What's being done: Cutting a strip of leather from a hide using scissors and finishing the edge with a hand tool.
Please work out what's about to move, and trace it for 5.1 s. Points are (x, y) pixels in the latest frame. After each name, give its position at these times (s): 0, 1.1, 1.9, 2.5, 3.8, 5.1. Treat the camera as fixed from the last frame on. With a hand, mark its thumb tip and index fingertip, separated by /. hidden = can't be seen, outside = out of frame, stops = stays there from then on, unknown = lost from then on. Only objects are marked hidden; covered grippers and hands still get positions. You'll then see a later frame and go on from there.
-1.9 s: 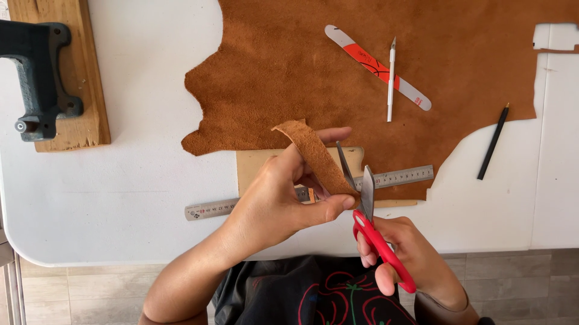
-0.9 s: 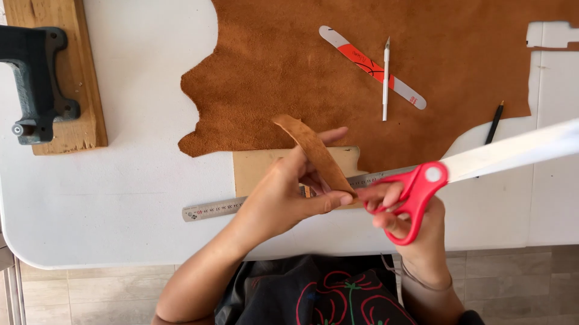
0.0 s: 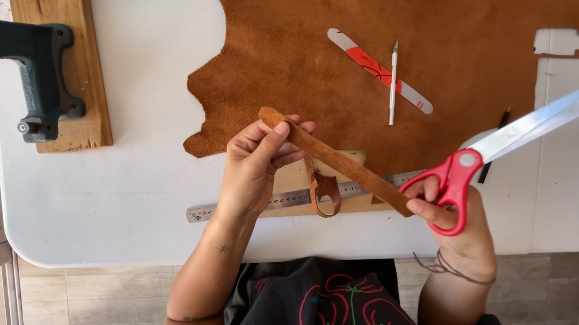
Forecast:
leather strip with rounded ends: (337, 161) (356, 159) (407, 212) (397, 195) (363, 188) (352, 180)
red-handled scissors: (468, 161) (540, 174) (564, 289) (509, 225) (468, 162) (358, 210)
left hand: (283, 128)/(290, 136) (276, 145)/(277, 148) (284, 188)/(278, 199) (289, 201)/(293, 202) (356, 191)/(351, 166) (347, 182)/(335, 192)
right hand: (412, 204)/(432, 201) (445, 173)/(471, 186) (510, 249)/(537, 254) (509, 202)/(508, 210) (374, 189)/(399, 187) (376, 272)/(359, 249)

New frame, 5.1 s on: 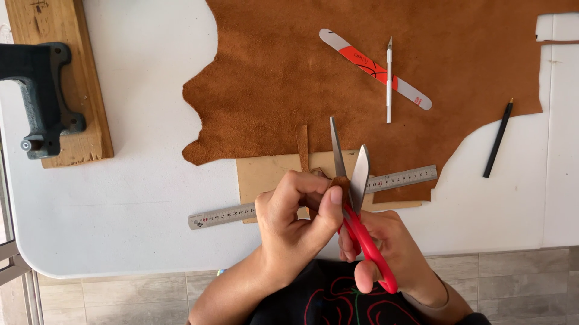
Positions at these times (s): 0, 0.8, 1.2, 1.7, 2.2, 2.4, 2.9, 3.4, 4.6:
leather strip with rounded ends: (340, 187) (336, 192) (333, 195) (334, 188) (334, 190) (331, 188) (337, 195) (335, 192) (278, 165)
red-handled scissors: (351, 215) (351, 211) (352, 210) (359, 217) (372, 220) (377, 212) (365, 218) (368, 216) (518, 135)
left hand: (335, 189)/(324, 199) (332, 182)/(325, 184) (334, 182)/(322, 192) (336, 189)/(325, 198) (334, 193)/(320, 201) (332, 192)/(316, 202) (340, 200)/(322, 206) (336, 198)/(320, 205) (257, 176)/(242, 153)
right hand: (368, 279)/(355, 253) (365, 275)/(358, 248) (359, 277)/(364, 251) (365, 275)/(376, 254) (378, 280)/(402, 258) (400, 278)/(388, 245) (388, 289)/(389, 254) (388, 287)/(402, 255) (495, 157)/(517, 168)

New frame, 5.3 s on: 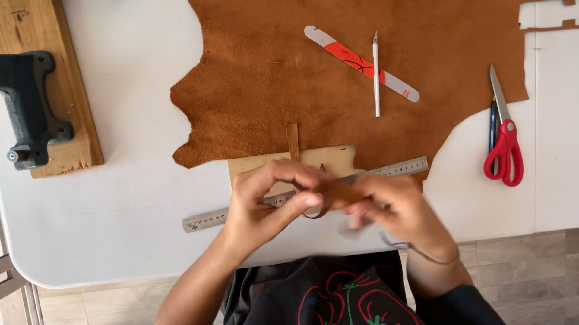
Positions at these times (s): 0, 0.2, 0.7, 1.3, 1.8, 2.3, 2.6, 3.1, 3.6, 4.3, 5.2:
leather strip with rounded ends: (339, 192) (446, 144) (373, 161) (313, 212) (302, 200) (363, 218) (350, 212) (307, 173) (307, 174) (314, 171) (312, 187)
thin irregular leather offcut: (294, 149) (301, 177) (200, 61) (185, 31) stops
left hand: (319, 199)/(312, 182) (309, 230)/(316, 198) (210, 72)/(120, 31) (274, 217)/(254, 223) (329, 228)/(324, 171) (278, 212)/(282, 210) (252, 197)/(251, 222) (242, 187)/(248, 189) (221, 189)/(232, 184) (287, 221)/(276, 185) (263, 191)/(250, 191)
right hand: (357, 206)/(347, 208) (454, 156)/(437, 171) (375, 182)/(366, 176) (352, 210)/(358, 209) (325, 216)/(314, 204) (445, 200)/(442, 211) (440, 184)/(451, 201) (385, 154)/(374, 159) (411, 138)/(403, 134) (355, 202)/(369, 163) (367, 195)/(369, 179)

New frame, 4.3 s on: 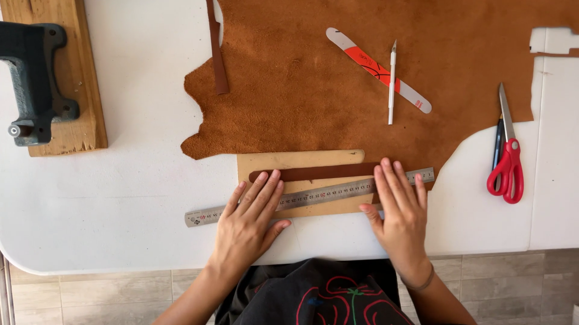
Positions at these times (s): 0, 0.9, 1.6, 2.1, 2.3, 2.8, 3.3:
leather strip with rounded ends: (321, 172) (317, 188) (328, 171) (332, 169) (322, 171) (308, 187) (309, 189)
large brown leather hide: (373, 72) (373, 72) (384, 30) outside stops
white craft knife: (392, 84) (392, 84) (392, 84) (446, 45) (461, 46) stops
left hand: (291, 220)/(282, 182) (269, 188)/(255, 186) (296, 89)/(287, 53) (304, 183)/(289, 162) (292, 183)/(284, 172) (289, 191)/(274, 187) (263, 191)/(262, 193)
right hand: (361, 205)/(377, 167) (374, 199)/(376, 184) (432, 81)/(458, 45) (461, 87)/(476, 57) (375, 148)/(374, 126) (300, 209)/(305, 185) (357, 193)/(358, 198)

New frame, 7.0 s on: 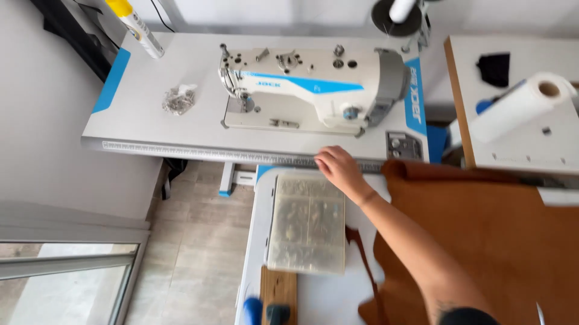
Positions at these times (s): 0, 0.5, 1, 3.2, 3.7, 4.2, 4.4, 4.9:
metal thread snips: (284, 124) (282, 125) (381, 217) outside stops
right hand: (318, 162)/(318, 162) (291, 126)/(288, 124) (378, 223)/(383, 211) unknown

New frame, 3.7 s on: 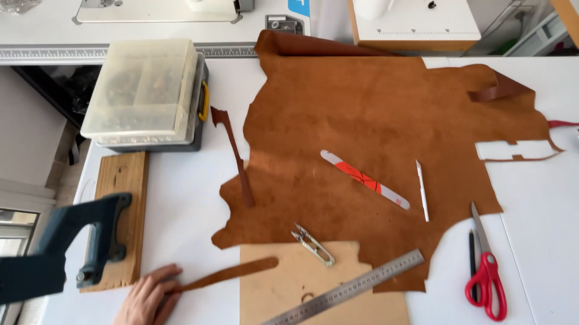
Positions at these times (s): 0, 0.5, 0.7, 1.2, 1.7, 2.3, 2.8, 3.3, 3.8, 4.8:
leather strip with rounded ends: (217, 276) (216, 274) (223, 269) (249, 265) (299, 256) (334, 285) (320, 308) (324, 319) (325, 320) (331, 305)
metal thread snips: (313, 246) (313, 246) (313, 246) (313, 246) (339, 219) (369, 268) (368, 315) outside outside (362, 306)
left hand: (178, 297)/(178, 286) (184, 287)/(180, 279) (194, 281)/(192, 264) (247, 278)/(244, 268) (301, 246)/(299, 242) (323, 281)/(327, 279) (324, 319)/(332, 313) outside outside (327, 308)/(336, 308)

